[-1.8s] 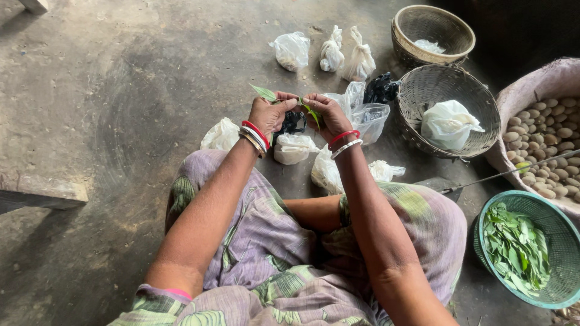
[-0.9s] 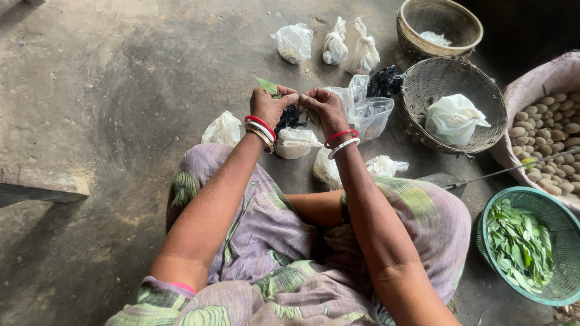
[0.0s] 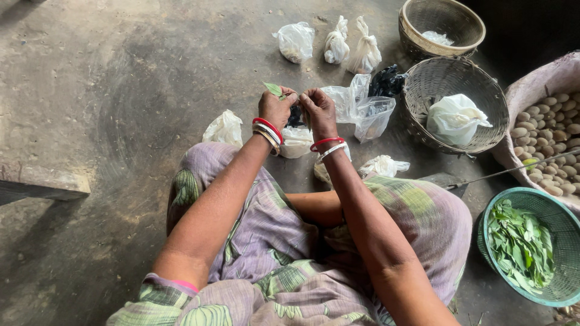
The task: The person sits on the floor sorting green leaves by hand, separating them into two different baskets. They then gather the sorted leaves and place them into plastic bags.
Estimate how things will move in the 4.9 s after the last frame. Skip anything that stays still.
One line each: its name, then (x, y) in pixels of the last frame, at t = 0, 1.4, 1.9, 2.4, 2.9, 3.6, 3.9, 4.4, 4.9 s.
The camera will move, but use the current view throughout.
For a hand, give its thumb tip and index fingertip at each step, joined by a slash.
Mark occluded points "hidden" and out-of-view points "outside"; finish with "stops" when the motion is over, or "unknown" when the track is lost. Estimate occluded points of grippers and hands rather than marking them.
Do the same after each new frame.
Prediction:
green leaf sprig: (279, 92) (302, 102) (311, 96) (318, 89) (307, 86) (306, 84) (306, 83) (304, 89) (313, 91)
left hand: (295, 96)/(294, 97) (308, 117)/(310, 118) (305, 119)/(299, 123) (313, 113)/(307, 96) (294, 90)/(295, 89) (298, 94)/(298, 92) (301, 96)/(298, 96) (301, 99)/(299, 97) (302, 104)/(301, 101)
right hand: (303, 95)/(303, 100) (296, 111)/(297, 104) (325, 84)/(326, 90) (318, 86)/(322, 87) (326, 85)/(317, 89) (308, 92)/(310, 93) (305, 93)/(307, 95) (300, 97)/(308, 94) (307, 97)/(312, 99)

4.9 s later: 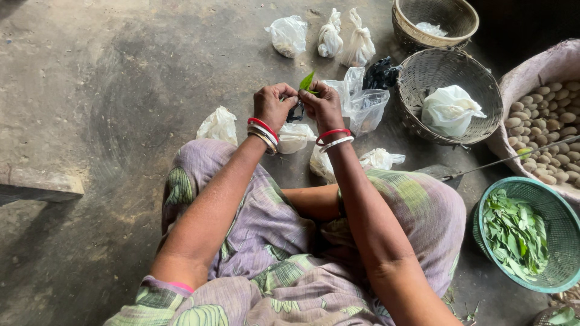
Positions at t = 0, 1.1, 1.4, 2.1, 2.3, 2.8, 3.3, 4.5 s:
green leaf sprig: (308, 84) (545, 81) outside outside outside hidden hidden hidden
left hand: (297, 98)/(296, 95) (310, 132)/(297, 145) (310, 120)/(307, 132) (309, 113)/(305, 125) stops
right hand: (302, 91)/(307, 93) (532, 74)/(537, 78) outside (577, 231)/(577, 233) (579, 236)/outside outside outside (571, 317)/outside

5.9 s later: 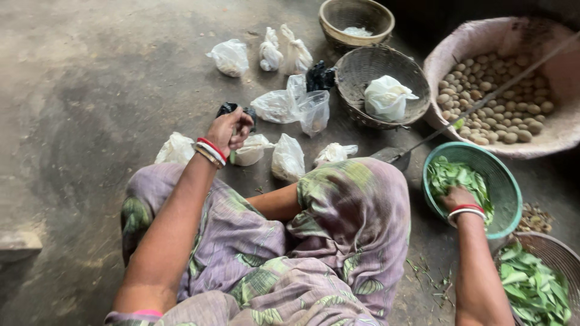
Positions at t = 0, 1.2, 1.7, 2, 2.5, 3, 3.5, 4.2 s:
single green leaf: hidden (266, 108) (262, 114) (255, 122) (254, 122) (254, 125) (253, 119) (268, 111)
left hand: (238, 108)/(248, 123) (254, 126)/(252, 120) (247, 118)/(247, 116) (246, 120)/(246, 120) (248, 120)/(248, 117) (248, 121)/(248, 120) (246, 116)/(247, 116) (238, 114)/(239, 115)
right hand: (439, 195)/(446, 189) (270, 104)/(252, 100) (262, 117)/(267, 86) (249, 129)/(249, 118) (256, 120)/(255, 119) (254, 123)/(255, 123) (258, 117)/(258, 117) (269, 114)/(269, 118)

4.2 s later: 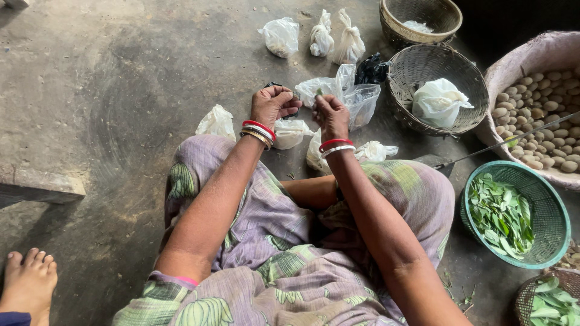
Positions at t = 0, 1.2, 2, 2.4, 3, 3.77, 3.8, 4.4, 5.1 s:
black plastic bag: (272, 87) (272, 87) (272, 87) (272, 87) (290, 93) (293, 56) (298, 44) (300, 64) (314, 41)
white plastic bag: (316, 154) (316, 154) (316, 154) (316, 154) (325, 120) (310, 105) (311, 100) (328, 132) (328, 132)
left hand: (290, 92)/(291, 93) (292, 146)/(294, 146) (292, 145)/(289, 100) (290, 137)/(293, 112) (269, 107)/(279, 101) (272, 61)/(269, 61) (269, 59)/(267, 58) (267, 55)/(266, 56) (290, 69)/(292, 65)
right hand: (319, 97)/(319, 100) (572, 311)/(577, 312) (321, 153)/(327, 140) (319, 139)/(316, 139) (330, 121)/(328, 121) (305, 107)/(308, 103) (305, 103)/(308, 96) (307, 100)/(312, 89) (306, 74)/(301, 66)

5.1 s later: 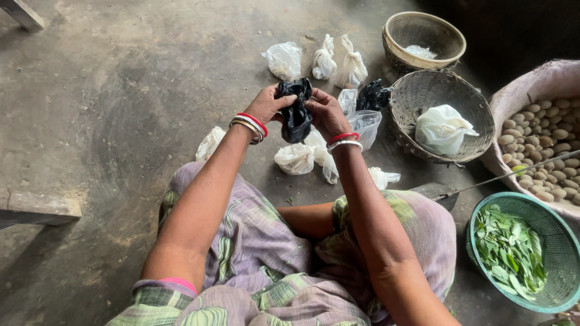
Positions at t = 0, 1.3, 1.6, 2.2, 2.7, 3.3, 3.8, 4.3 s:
black plastic bag: (295, 110) (291, 101) (297, 103) (285, 101) (295, 127) (300, 119) (303, 126) (290, 107)
left hand: (292, 97)/(294, 92) (260, 85)/(254, 86) (283, 87)/(286, 80) (272, 77)/(280, 70) (308, 93)/(314, 97) (298, 84)/(295, 87) (295, 97)/(302, 98) (285, 81)/(293, 79)
right hand: (307, 102)/(303, 94) (322, 93)/(323, 86) (322, 100)/(311, 87) (302, 114)/(299, 107) (308, 87)/(306, 85) (309, 107)/(313, 105) (313, 106)/(314, 95) (294, 89)/(298, 83)

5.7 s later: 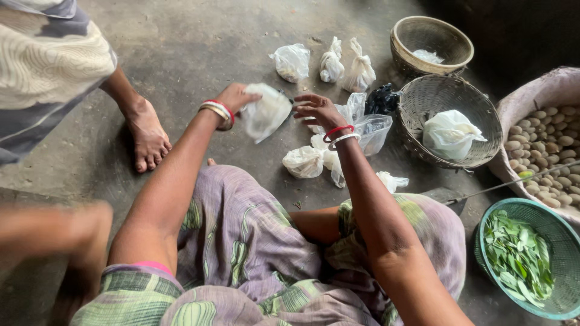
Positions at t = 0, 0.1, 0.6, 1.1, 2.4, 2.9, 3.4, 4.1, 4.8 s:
white plastic bag: (266, 111) (274, 93) (299, 97) (303, 90) (258, 135) stops
clear plastic bag: (368, 127) (368, 127) (368, 127) (368, 127) (348, 121) (342, 133) (337, 125) (337, 123) (337, 128)
left hand: (257, 98)/(258, 101) (266, 76)/(270, 83) (282, 80)/(279, 87) (278, 68)/(292, 83) (316, 138)/(319, 119) (328, 107)/(328, 107) (305, 114)/(303, 114) (318, 109)/(320, 103) (326, 102)/(323, 99)
right hand: (299, 107)/(295, 99) (303, 90)/(298, 85) (330, 93)/(328, 93) (302, 107)/(317, 74) (366, 126)/(366, 120) (354, 121)/(350, 113) (340, 104)/(341, 101) (320, 119)/(323, 119) (331, 110)/(329, 100)

